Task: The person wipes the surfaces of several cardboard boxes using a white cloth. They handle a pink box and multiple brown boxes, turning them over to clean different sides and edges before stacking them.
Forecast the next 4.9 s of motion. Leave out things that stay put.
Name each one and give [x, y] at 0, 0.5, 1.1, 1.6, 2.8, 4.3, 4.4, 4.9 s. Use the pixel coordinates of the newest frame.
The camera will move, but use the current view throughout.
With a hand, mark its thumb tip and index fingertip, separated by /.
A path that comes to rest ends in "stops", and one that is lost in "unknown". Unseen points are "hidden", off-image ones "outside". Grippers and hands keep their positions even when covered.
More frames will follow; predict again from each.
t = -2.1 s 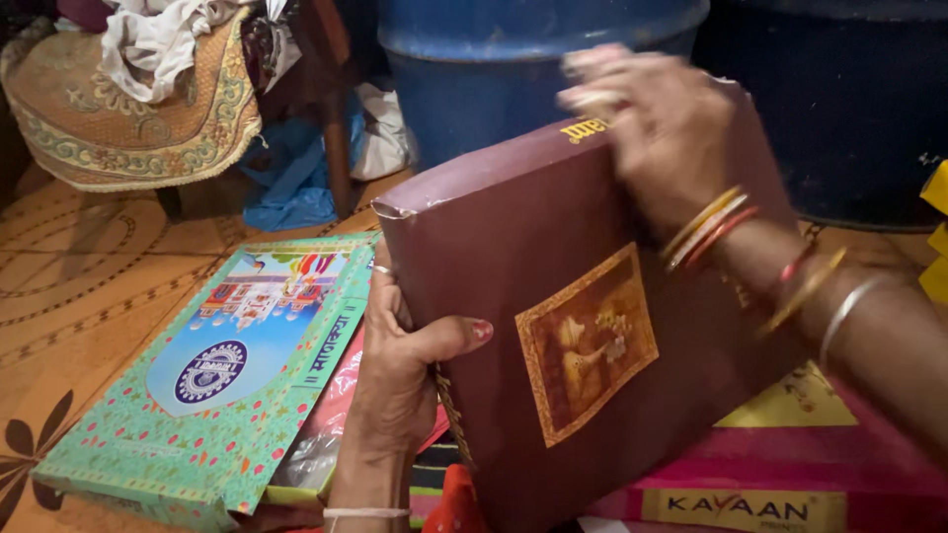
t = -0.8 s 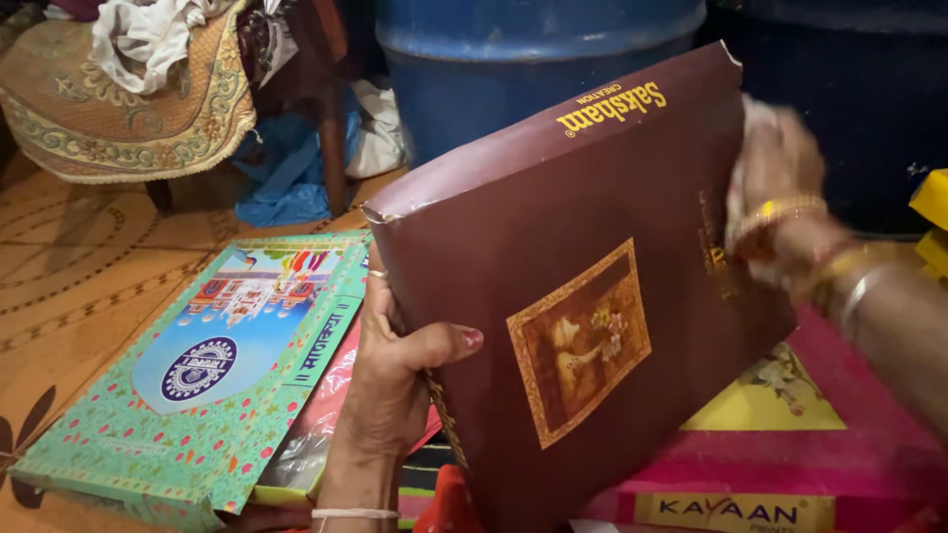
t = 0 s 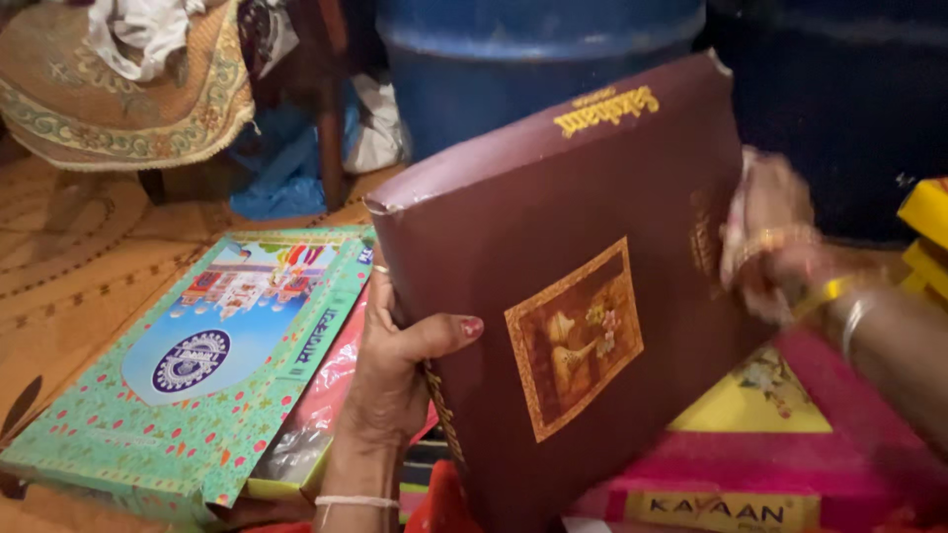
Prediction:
brown Saksham cardboard box: [575, 284] [569, 313] [559, 327] [559, 338] [594, 268] [627, 280] [631, 282] [620, 289]
white cloth with pink print: [744, 207] [574, 341] [583, 341] [627, 292] [682, 161] [553, 105] [638, 89] [538, 148]
left hand: [468, 327]/[437, 224] [444, 280]/[425, 238] [422, 280]/[410, 260] [422, 281]/[410, 264] [453, 215]/[459, 177] [501, 247]/[503, 199] [510, 266]/[506, 205] [488, 259]/[493, 218]
right hand: [769, 161]/[746, 170] [572, 392]/[573, 336] [599, 362]/[594, 327] [615, 325]/[616, 291] [646, 172]/[659, 128] [562, 183]/[546, 120] [627, 138]/[626, 92] [554, 214]/[555, 149]

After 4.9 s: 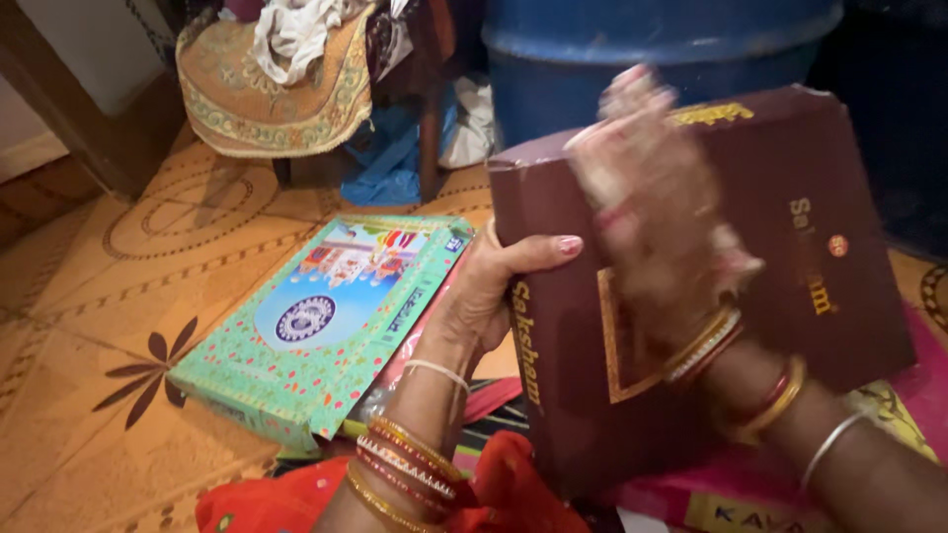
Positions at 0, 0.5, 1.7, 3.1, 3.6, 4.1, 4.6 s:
brown Saksham cardboard box: [696, 281] [703, 292] [672, 314] [704, 281] [686, 284] [694, 286] [696, 273]
white cloth with pink print: [625, 141] [588, 184] [725, 279] [601, 197] [609, 109] [785, 63] [640, 100]
left hand: [566, 241]/[574, 205] [545, 217]/[556, 190] [525, 224]/[532, 219] [556, 248]/[554, 206] [570, 266]/[569, 208] [573, 265]/[571, 203] [571, 263]/[567, 196]
right hand: [635, 206]/[642, 142] [600, 236]/[601, 174] [699, 293]/[708, 264] [621, 237]/[602, 192] [626, 114]/[607, 120] [804, 57]/[783, 49] [657, 136]/[640, 105]

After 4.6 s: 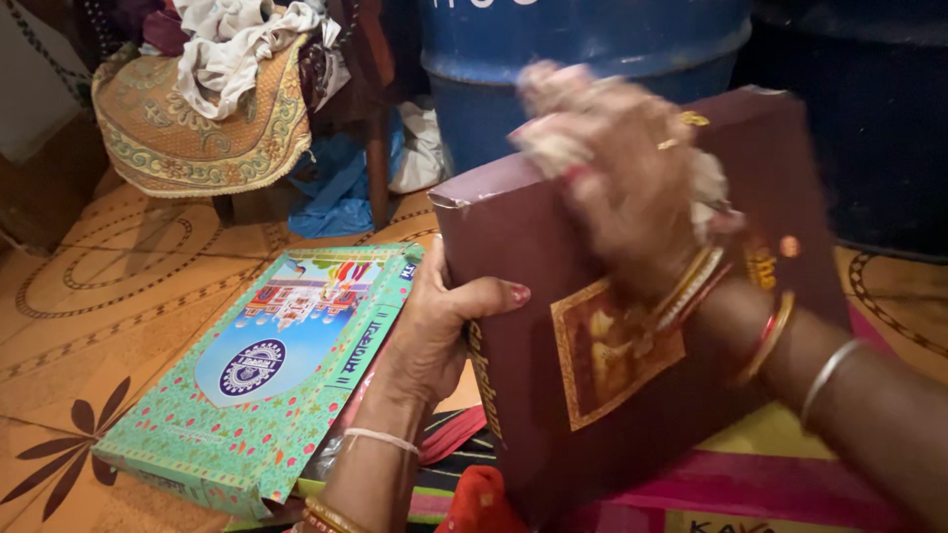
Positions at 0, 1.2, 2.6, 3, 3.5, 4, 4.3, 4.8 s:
brown Saksham cardboard box: [640, 296] [625, 327] [613, 345] [620, 337] [629, 327] [634, 324] [630, 323] [647, 307]
white cloth with pink print: [570, 126] [552, 359] [552, 335] [699, 263] [642, 155] [464, 189] [489, 141] [508, 155]
left hand: [516, 295]/[508, 224] [470, 248]/[475, 240] [464, 258]/[467, 250] [476, 254]/[463, 234] [502, 275]/[468, 231] [465, 277]/[465, 223] [514, 297]/[473, 214] [520, 302]/[493, 211]
right hand: [590, 161]/[571, 131] [546, 419]/[546, 361] [567, 365]/[556, 314] [661, 269]/[665, 249] [626, 179]/[622, 155] [477, 239]/[443, 205] [516, 183]/[491, 164] [522, 192]/[502, 162]

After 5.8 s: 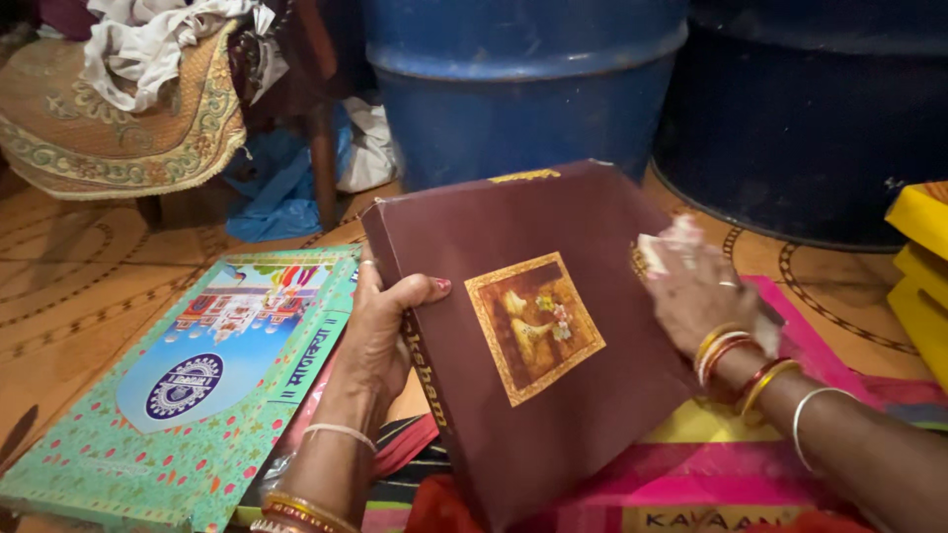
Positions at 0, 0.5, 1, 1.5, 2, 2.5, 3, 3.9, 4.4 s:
brown Saksham cardboard box: [563, 326] [541, 319] [536, 321] [547, 313] [543, 324] [547, 332] [570, 323] [562, 311] [572, 306]
white cloth with pink print: [678, 249] [534, 348] [653, 356] [703, 280] [684, 288] [647, 263] [551, 242] [504, 135] [578, 109]
left hand: [437, 285]/[408, 230] [404, 267]/[403, 266] [406, 294]/[380, 308] [413, 279]/[378, 263] [417, 275]/[371, 258] [413, 254]/[377, 246] [440, 262]/[393, 240] [480, 296]/[427, 229] [492, 301]/[429, 211]
right hand: [645, 278]/[653, 236] [542, 409]/[522, 361] [630, 390]/[641, 331] [682, 305]/[692, 280] [640, 306]/[653, 272] [631, 289]/[637, 262] [540, 261]/[526, 226] [523, 130]/[512, 136] [575, 114]/[567, 122]

